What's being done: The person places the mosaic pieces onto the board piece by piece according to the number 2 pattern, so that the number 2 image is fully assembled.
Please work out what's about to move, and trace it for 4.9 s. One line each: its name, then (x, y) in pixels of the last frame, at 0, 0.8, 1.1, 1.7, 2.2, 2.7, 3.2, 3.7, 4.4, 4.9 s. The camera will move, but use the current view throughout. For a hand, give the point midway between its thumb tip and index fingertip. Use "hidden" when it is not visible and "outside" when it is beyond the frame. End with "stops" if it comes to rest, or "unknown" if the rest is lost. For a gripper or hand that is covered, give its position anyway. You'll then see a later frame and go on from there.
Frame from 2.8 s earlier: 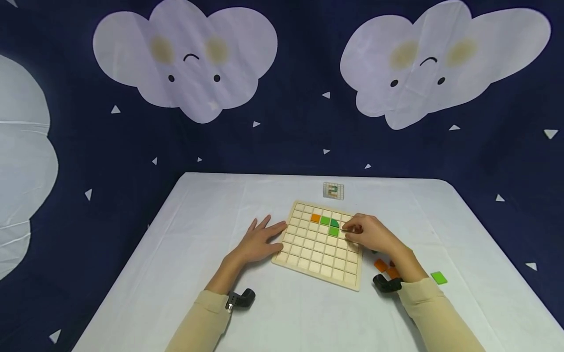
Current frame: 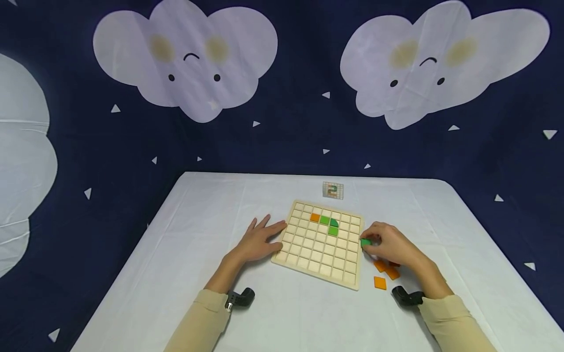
dark green quarter-circle tile: (366, 242) (349, 238) (345, 238) (337, 238) (333, 239) stops
right hand: (362, 244) (346, 240) (342, 240) (334, 239) (330, 240) (330, 239) (329, 239) (338, 237) (363, 242) (372, 245)

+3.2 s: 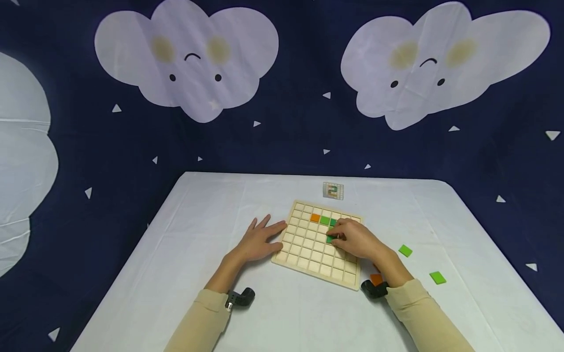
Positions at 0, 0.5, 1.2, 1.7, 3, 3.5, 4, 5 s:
light green square tile: (405, 250) (405, 250) hidden hidden (405, 251) (405, 251) (399, 249) (378, 241)
right hand: (330, 239) (339, 237) (364, 243) (372, 245) (404, 251) (406, 250) (401, 249) (379, 242)

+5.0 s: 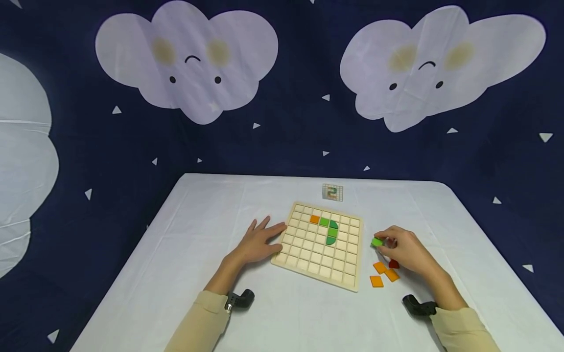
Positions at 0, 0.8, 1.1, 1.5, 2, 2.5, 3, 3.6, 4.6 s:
light green square tile: (377, 242) (362, 239) (357, 239) (352, 239) (346, 238) (340, 239) (338, 237) (330, 239) (321, 239)
right hand: (378, 243) (361, 240) (357, 240) (351, 240) (346, 239) (340, 240) (340, 238) (330, 239) (321, 239)

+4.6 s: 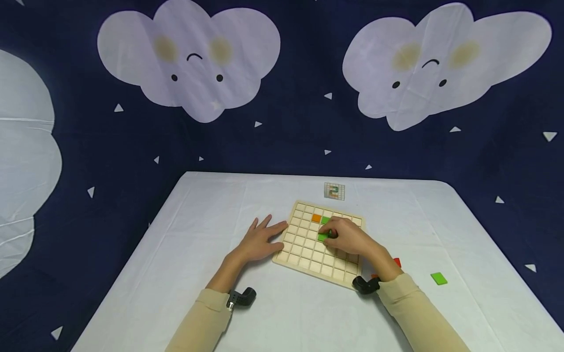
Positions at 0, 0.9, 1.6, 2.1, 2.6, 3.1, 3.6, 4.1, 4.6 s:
right hand: (322, 238) (324, 240) (338, 240) (354, 242) (367, 247) (380, 251) (393, 257) (396, 262) (393, 258)

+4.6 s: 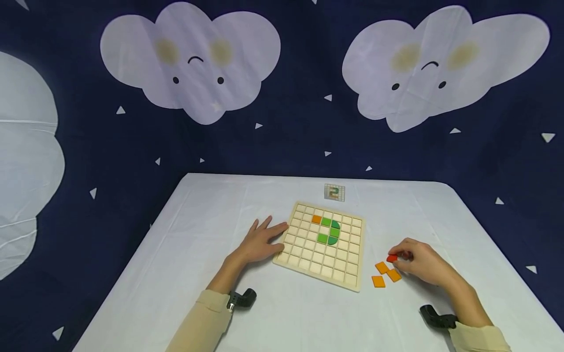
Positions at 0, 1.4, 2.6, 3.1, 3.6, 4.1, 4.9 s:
red quarter-circle tile: (392, 258) (370, 249) (353, 244) (348, 243) (344, 243) (339, 242) (330, 238)
right hand: (393, 259) (371, 251) (354, 245) (349, 245) (345, 244) (340, 243) (330, 239)

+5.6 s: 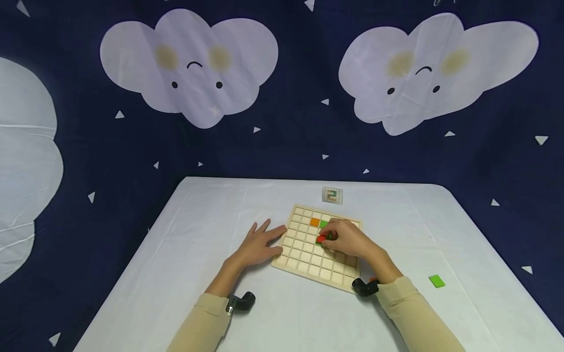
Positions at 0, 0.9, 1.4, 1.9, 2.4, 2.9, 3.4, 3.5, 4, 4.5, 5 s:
right hand: (322, 240) (313, 240) (311, 241) (312, 242) (319, 242) (330, 243) (347, 246) (350, 247) (361, 250) (371, 255) (383, 258)

